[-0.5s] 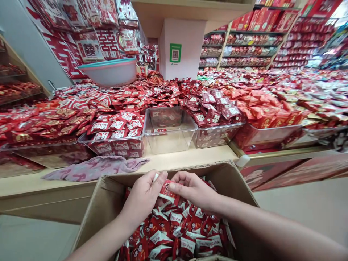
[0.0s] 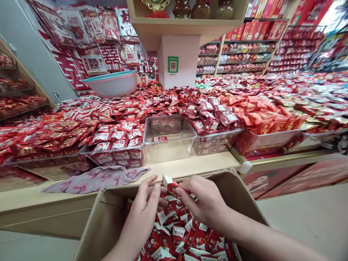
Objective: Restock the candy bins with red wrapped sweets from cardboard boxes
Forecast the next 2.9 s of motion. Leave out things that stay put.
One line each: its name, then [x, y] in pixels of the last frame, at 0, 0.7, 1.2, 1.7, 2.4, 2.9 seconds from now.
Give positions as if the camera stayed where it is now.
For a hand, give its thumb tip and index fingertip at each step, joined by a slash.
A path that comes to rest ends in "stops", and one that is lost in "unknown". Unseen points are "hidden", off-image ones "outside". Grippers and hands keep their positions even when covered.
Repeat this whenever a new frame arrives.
red and white wrapped sweet: [171, 186] [175, 200] [166, 188] [171, 201] [175, 195] [170, 204]
left hand: [160, 185]/[159, 177] [178, 208]/[173, 185] [172, 196]/[171, 180] [167, 201]/[169, 190] [163, 199]/[169, 191] [165, 195]/[170, 187]
right hand: [179, 192]/[178, 196] [179, 181]/[185, 192] [173, 191]/[178, 191] [174, 208]/[177, 206] [179, 196]/[180, 190] [177, 199]/[181, 200]

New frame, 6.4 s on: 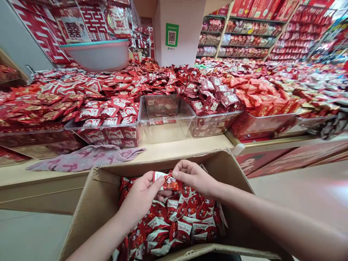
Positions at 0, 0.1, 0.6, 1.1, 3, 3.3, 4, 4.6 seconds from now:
red and white wrapped sweet: [166, 181] [166, 186] [166, 178] [166, 177] hidden hidden [153, 127] [153, 127]
left hand: [167, 177]/[168, 179] [169, 177]/[169, 180] [159, 169]/[165, 173] [156, 168]/[156, 185] [123, 151]/[126, 160] [124, 154]/[126, 162] [154, 179]/[155, 181] [163, 173]/[163, 181]

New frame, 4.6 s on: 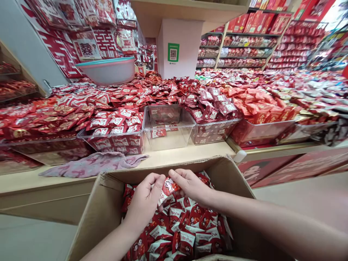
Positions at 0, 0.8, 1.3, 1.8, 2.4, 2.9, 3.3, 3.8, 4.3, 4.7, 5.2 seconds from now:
red and white wrapped sweet: [167, 188] [167, 121] [158, 130] [156, 130] [158, 139] stops
red and white wrapped sweet: hidden hidden hidden hidden hidden [162, 187] [164, 180] [169, 183] [165, 182] [167, 180] [166, 197]
left hand: [166, 178]/[166, 186] [119, 158]/[122, 157] [124, 158]/[128, 159] [125, 157]/[128, 159] [138, 169]/[140, 166] [158, 180]/[158, 177] [164, 184]/[155, 170] [158, 180]/[164, 176] [163, 176]/[156, 165] [163, 178]/[161, 175] [171, 188]/[168, 173]
right hand: [169, 173]/[175, 184] [172, 117]/[172, 120] [161, 142]/[163, 138] [154, 125]/[159, 126] [170, 190]/[172, 185] [176, 195]/[165, 190] [167, 185]/[173, 182] [179, 184]/[173, 186] [172, 167]/[177, 178] [171, 175]/[173, 176] [166, 184]/[169, 185]

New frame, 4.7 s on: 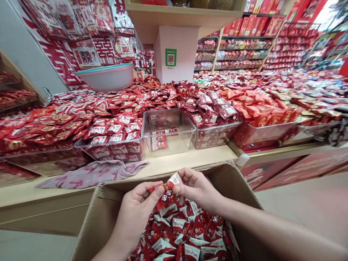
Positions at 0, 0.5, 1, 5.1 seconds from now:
red and white wrapped sweet: [169, 191] [169, 210] [167, 197] hidden
left hand: [165, 189]/[163, 185] [173, 201]/[170, 183] [161, 186]/[161, 190] [137, 174]/[141, 178]
right hand: [173, 186]/[175, 187] [168, 196]/[171, 196] [166, 202]/[168, 198] unknown

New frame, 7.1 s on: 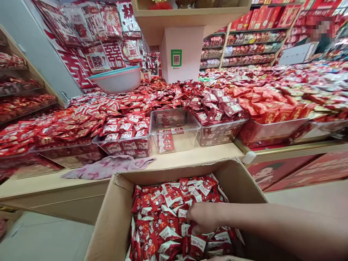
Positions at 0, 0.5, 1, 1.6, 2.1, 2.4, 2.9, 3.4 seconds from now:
red and white wrapped sweet: hidden hidden hidden [186, 209] [183, 191] [183, 190] [181, 193] [173, 186]
right hand: [196, 233]/[191, 225] [192, 227]/[192, 225] [198, 234]/[192, 233] [186, 194]/[189, 202] [185, 180]/[192, 188] [185, 176]/[192, 185] [182, 180]/[185, 185] [187, 189]/[179, 175]

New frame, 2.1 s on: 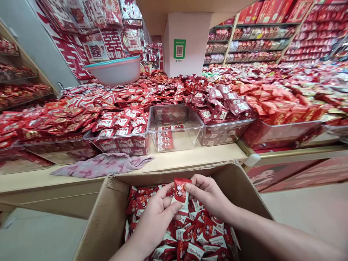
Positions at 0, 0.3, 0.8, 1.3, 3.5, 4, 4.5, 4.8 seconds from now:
open cardboard box of sweets: [178, 221] [178, 221] [178, 221] [178, 221] hidden hidden hidden [176, 235]
red and white wrapped sweet: [181, 193] [181, 192] [179, 195] [171, 188] [178, 133] stops
left hand: [184, 200]/[179, 185] [184, 199]/[180, 185] [182, 198]/[178, 184] [171, 183]/[163, 171] unknown
right hand: [184, 187]/[192, 194] [185, 182]/[192, 191] [182, 187]/[185, 191] [187, 199]/[179, 181] [162, 125]/[164, 126] [199, 243]/[191, 221] [203, 232]/[199, 233] [187, 227]/[194, 221]

